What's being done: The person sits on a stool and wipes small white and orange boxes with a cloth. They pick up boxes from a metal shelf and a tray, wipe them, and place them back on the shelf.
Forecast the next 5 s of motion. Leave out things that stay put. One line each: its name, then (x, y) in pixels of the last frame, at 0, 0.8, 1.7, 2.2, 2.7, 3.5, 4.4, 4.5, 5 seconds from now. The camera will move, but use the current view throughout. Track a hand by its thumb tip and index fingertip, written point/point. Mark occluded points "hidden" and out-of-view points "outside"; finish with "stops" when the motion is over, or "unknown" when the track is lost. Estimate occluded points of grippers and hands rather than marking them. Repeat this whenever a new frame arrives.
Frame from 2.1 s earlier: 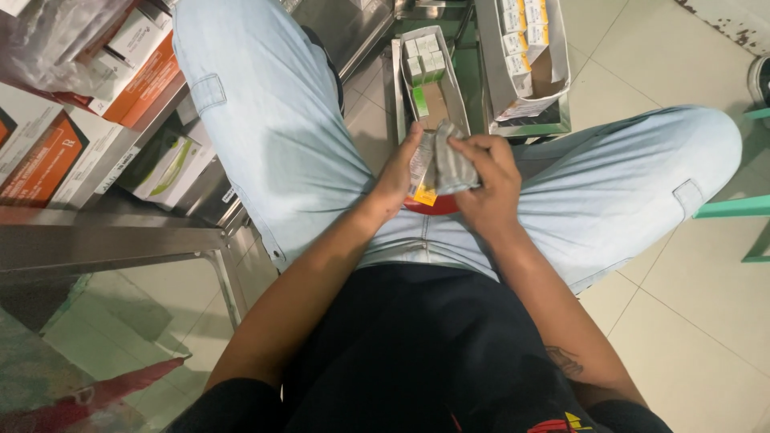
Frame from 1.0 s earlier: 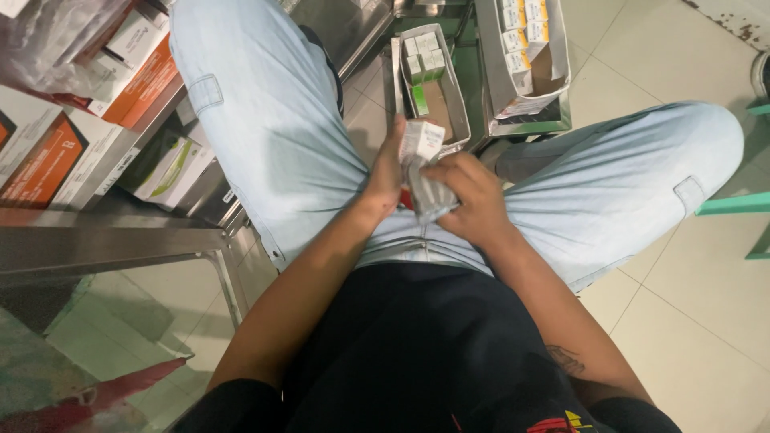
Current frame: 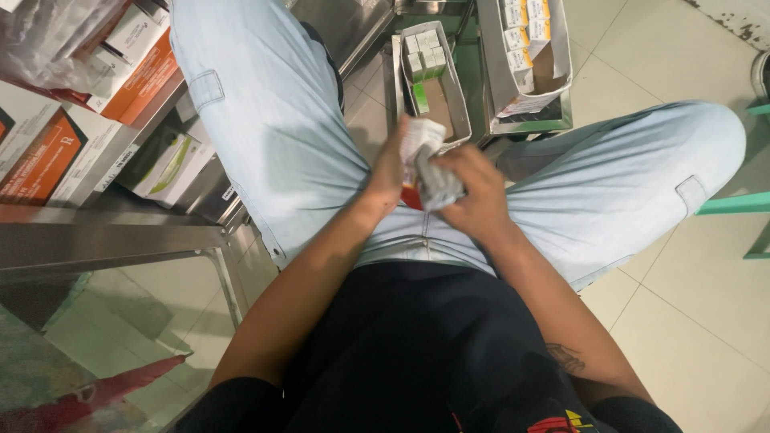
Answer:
white and orange multivitamin box: (420, 142) (419, 139) (426, 165) (417, 140) (424, 174) (417, 173) (408, 146) (407, 145) (421, 170)
gray checkered cloth: (437, 182) (437, 185) (465, 157) (430, 190) (457, 160) (440, 179) (429, 202) (429, 201) (449, 172)
left hand: (404, 112)/(416, 119) (404, 112)/(418, 118) (435, 128)/(440, 129) (407, 110)/(416, 117) (433, 136)/(442, 130) (426, 131)/(437, 134) (400, 115)/(416, 119) (398, 113)/(413, 114) (428, 132)/(438, 133)
right hand: (423, 189)/(433, 165) (423, 193)/(431, 167) (457, 158)/(465, 144) (415, 197)/(419, 175) (446, 160)/(456, 146) (428, 180)/(437, 162) (410, 213)/(413, 189) (412, 207)/(416, 188) (432, 176)/(441, 157)

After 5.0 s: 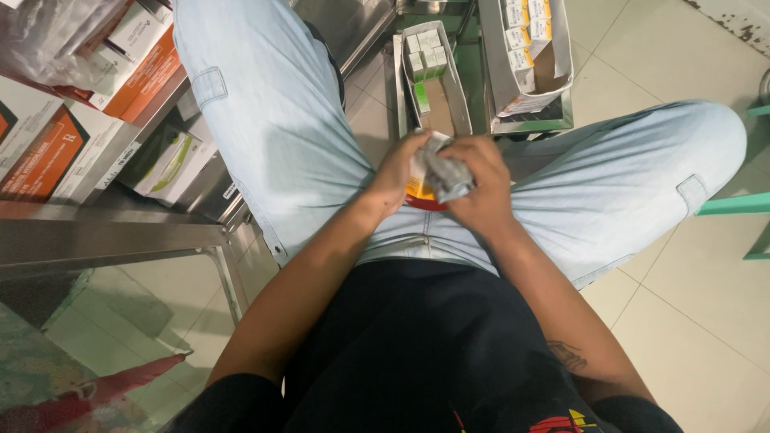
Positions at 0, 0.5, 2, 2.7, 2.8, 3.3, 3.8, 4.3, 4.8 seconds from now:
white and orange multivitamin box: (420, 170) (412, 148) (422, 170) (423, 158) (420, 166) (418, 160) (423, 159) (415, 168) (425, 172)
gray checkered cloth: (448, 172) (437, 179) (462, 159) (449, 174) (455, 166) (433, 208) (432, 193) (450, 155) (468, 154)
left hand: (427, 132)/(438, 133) (415, 114)/(421, 117) (433, 141)/(438, 141) (424, 131)/(428, 132) (427, 134)/(432, 137) (414, 132)/(428, 143) (422, 134)/(430, 147) (425, 131)/(433, 143) (436, 143)/(439, 146)
right hand: (431, 176)/(440, 157) (423, 181)/(427, 163) (451, 154)/(457, 141) (432, 177)/(438, 159) (442, 167)/(446, 150) (415, 211)/(417, 190) (418, 193)/(426, 169) (441, 159)/(449, 137) (457, 155)/(464, 138)

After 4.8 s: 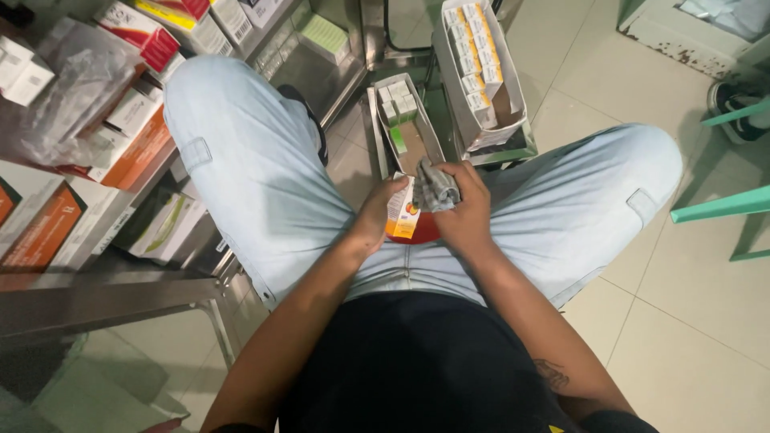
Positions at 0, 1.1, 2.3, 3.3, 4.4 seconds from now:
left hand: (408, 179)/(413, 181) (398, 175)/(404, 174) (409, 183)/(413, 180) (420, 204)/(421, 165) (422, 206)/(414, 173)

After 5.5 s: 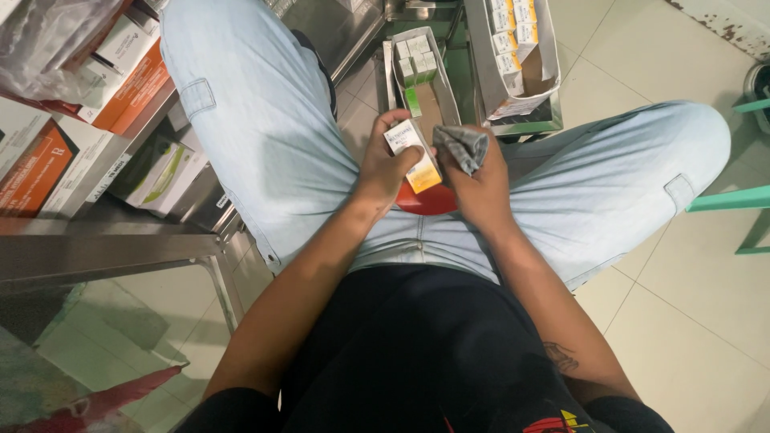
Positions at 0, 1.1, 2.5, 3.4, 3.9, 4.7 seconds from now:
white and orange multivitamin box: (413, 156) (413, 142) (412, 141) (411, 143) (413, 140) (415, 136)
left hand: (421, 153)/(409, 116) (426, 146)/(398, 101) (428, 147)/(407, 106) (430, 150)/(406, 109) (430, 154)/(401, 99) (430, 154)/(401, 92)
right hand: (447, 158)/(455, 131) (426, 172)/(433, 144) (428, 170)/(436, 147) stops

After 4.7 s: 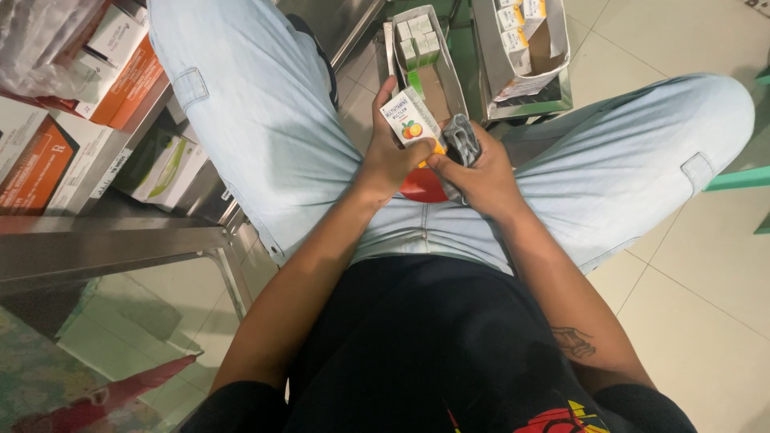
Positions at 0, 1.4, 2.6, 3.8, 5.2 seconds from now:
left hand: (429, 144)/(396, 79) (423, 147)/(389, 80) (437, 148)/(416, 102) (444, 154)/(430, 106) (437, 162)/(437, 133)
right hand: (429, 157)/(437, 139) (425, 158)/(439, 145) (443, 134)/(445, 138) (431, 141)/(442, 140) (430, 152)/(441, 148)

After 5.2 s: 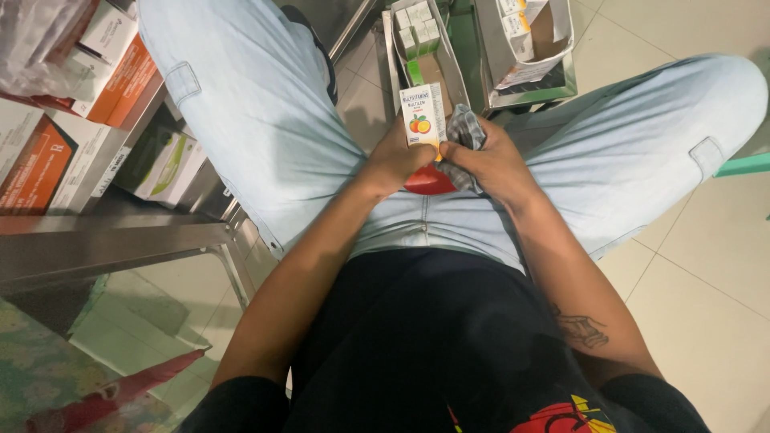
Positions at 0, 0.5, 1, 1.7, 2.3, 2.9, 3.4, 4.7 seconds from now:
white and orange multivitamin box: (423, 120) (422, 121) (427, 123) (429, 129) (430, 130) (432, 131) stops
left hand: (438, 154)/(436, 124) (441, 145)/(437, 118) (437, 149)/(435, 119) (437, 145)/(439, 123) (437, 143)/(440, 130) (439, 145)/(440, 134) (440, 150)/(440, 134) (442, 149)/(445, 138)
right hand: (430, 144)/(441, 141) (435, 141)/(447, 142) (441, 145)/(453, 147) (440, 137)/(451, 144) (441, 139)/(453, 148) (440, 138)/(453, 146) (440, 137)/(454, 147) (443, 138)/(460, 146)

